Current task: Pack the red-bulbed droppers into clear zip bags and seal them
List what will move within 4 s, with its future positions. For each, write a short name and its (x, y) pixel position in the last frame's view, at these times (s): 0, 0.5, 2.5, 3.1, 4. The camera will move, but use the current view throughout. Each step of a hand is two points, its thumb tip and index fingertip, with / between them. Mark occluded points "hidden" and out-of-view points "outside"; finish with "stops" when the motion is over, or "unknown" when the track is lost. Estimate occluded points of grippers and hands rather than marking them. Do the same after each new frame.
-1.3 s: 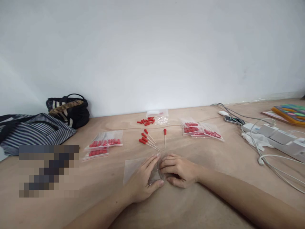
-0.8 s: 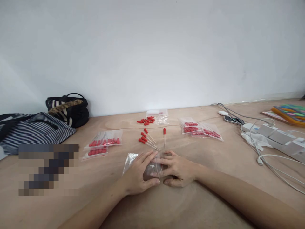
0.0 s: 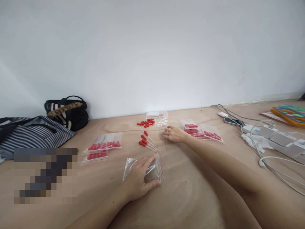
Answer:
clear zip bag: (142, 170) (145, 169) (154, 173) stops
red-bulbed dropper: (166, 140) (173, 156) (153, 175) stops
red-bulbed dropper: (149, 138) (149, 138) (169, 133) (177, 157) (155, 170)
left hand: (159, 181)/(157, 157) (160, 180)/(158, 156) (149, 186)/(150, 162) stops
right hand: (166, 137)/(167, 138) (183, 154)/(178, 154) (167, 133)/(165, 122) (178, 150)/(176, 145) (160, 175)/(163, 172)

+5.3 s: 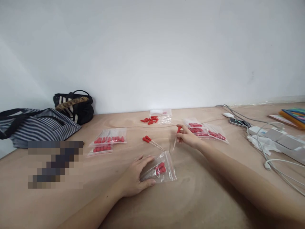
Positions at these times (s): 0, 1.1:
red-bulbed dropper: (177, 137) (163, 158)
right hand: (176, 136)/(175, 127) (166, 158)/(167, 155)

